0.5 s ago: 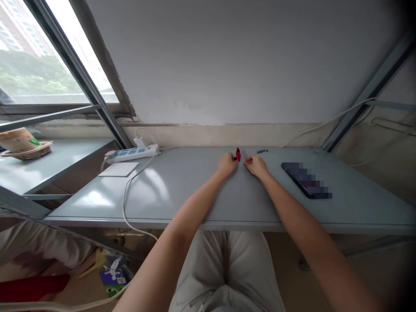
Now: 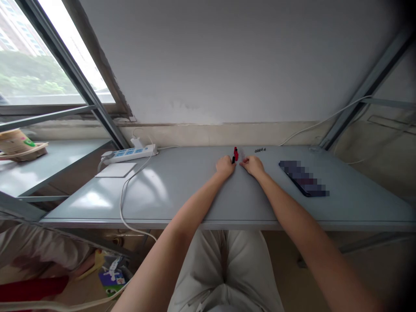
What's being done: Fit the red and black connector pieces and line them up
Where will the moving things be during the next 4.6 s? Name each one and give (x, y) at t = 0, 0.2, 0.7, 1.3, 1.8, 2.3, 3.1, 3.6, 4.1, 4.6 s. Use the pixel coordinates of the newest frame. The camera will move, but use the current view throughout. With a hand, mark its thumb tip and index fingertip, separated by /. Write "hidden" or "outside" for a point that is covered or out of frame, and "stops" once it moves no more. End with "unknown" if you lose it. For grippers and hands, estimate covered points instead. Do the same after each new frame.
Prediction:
black connector piece: (233, 160) (234, 159) (231, 162) (228, 159) (231, 161) (229, 161) (199, 156) stops
left hand: (235, 164)/(232, 163) (234, 163)/(235, 158) (229, 162)/(230, 161) (225, 159)/(225, 158) (229, 161)/(228, 161) (228, 162)/(227, 160) (200, 160)/(200, 160) (201, 159)/(197, 157) (226, 166)/(227, 157) (236, 162)/(238, 153)
right hand: (241, 164)/(243, 164) (240, 164)/(243, 163) (242, 163)/(243, 162) (241, 165)/(241, 164) (240, 163)/(238, 162) (233, 164)/(231, 162) (231, 165)/(228, 164) (233, 163)/(231, 163) (244, 162)/(246, 162) (241, 161)/(245, 160)

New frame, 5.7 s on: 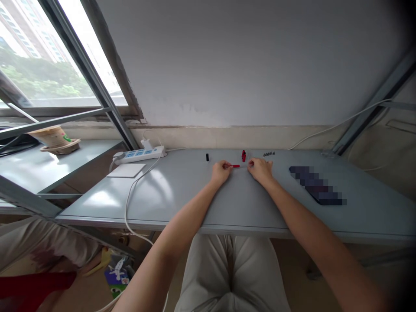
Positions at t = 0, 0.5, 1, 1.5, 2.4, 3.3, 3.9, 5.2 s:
red connector piece: (236, 166) (237, 166) (238, 166) (234, 160) (220, 155) stops
red connector piece: (244, 159) (244, 159) (244, 159) (244, 159) (244, 159) (242, 160) (241, 161) (235, 163)
left hand: (232, 167)/(232, 167) (234, 167)/(233, 167) (234, 168)/(233, 167) (210, 165)/(202, 160) (219, 163)/(216, 163) (245, 168)/(245, 154) (240, 162)/(239, 162) (232, 163)/(231, 165)
right hand: (249, 166)/(248, 165) (249, 166)/(247, 165) (244, 168)/(242, 166) (233, 166)/(234, 165) (219, 161)/(221, 161) (250, 169)/(249, 164) (248, 167)/(247, 162) (248, 159)/(249, 160)

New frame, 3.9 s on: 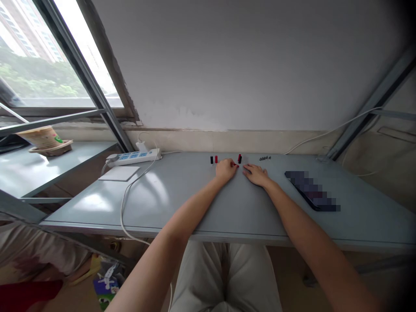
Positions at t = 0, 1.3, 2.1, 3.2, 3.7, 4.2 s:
red connector piece: (237, 166) (230, 167) (231, 168) (221, 159) stops
left hand: (236, 166)/(235, 166) (228, 168)/(227, 169) (227, 165)/(227, 167) (210, 160)/(213, 162) (232, 171)/(234, 167) (240, 167)/(242, 156)
right hand: (244, 171)/(244, 166) (244, 163)/(245, 164) (232, 172)/(232, 170) (221, 165)/(221, 164) (242, 167)/(241, 166) (245, 169)/(244, 166)

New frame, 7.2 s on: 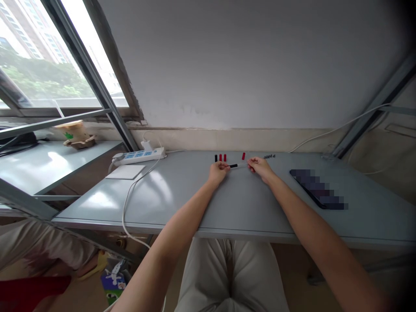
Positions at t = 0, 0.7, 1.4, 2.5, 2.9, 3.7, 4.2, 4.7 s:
black connector piece: (233, 166) (233, 166) (236, 165) (235, 159) (230, 158) stops
left hand: (230, 168)/(228, 167) (229, 168)/(228, 168) (232, 167)/(231, 167) (221, 161)/(222, 162) (219, 161)/(220, 163) (231, 171)/(232, 172) (231, 170)/(233, 172) (233, 170)/(234, 159)
right hand: (246, 160)/(248, 163) (246, 163)/(248, 164) (243, 164)/(244, 164) (235, 166)/(235, 164) (229, 164)/(230, 161) (251, 162)/(252, 162) (242, 160)/(246, 158) (238, 167)/(239, 166)

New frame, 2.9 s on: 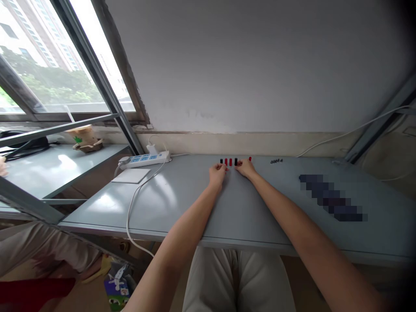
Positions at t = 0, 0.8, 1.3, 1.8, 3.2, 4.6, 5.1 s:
red connector piece: (250, 159) (250, 159) (250, 159) (245, 167) (246, 172) (242, 162) (242, 162)
left hand: (225, 166)/(226, 167) (237, 175)/(239, 177) (238, 175)/(239, 177) (240, 175)/(241, 164) (244, 175)/(242, 173) (236, 175)/(237, 174) (241, 181)/(241, 174)
right hand: (235, 168)/(235, 166) (258, 166)/(258, 166) (248, 164)/(252, 162) (244, 171)/(245, 170) (250, 173)/(246, 168) (241, 168)/(244, 167) (249, 177)/(247, 171)

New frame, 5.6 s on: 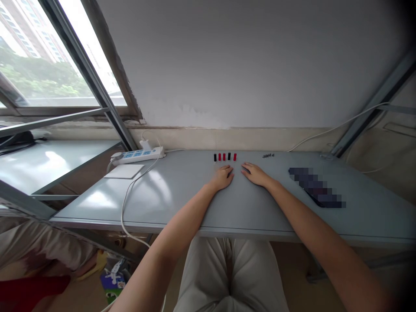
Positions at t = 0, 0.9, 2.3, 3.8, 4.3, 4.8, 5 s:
red connector piece: (235, 157) (235, 157) (235, 157) (237, 168) (233, 164) (234, 168) (236, 169)
left hand: (233, 175)/(235, 169) (233, 174)/(235, 169) (233, 174)/(233, 169) (233, 169)/(235, 167) (228, 164)/(229, 163) (230, 167)/(232, 165) (233, 170)/(236, 168)

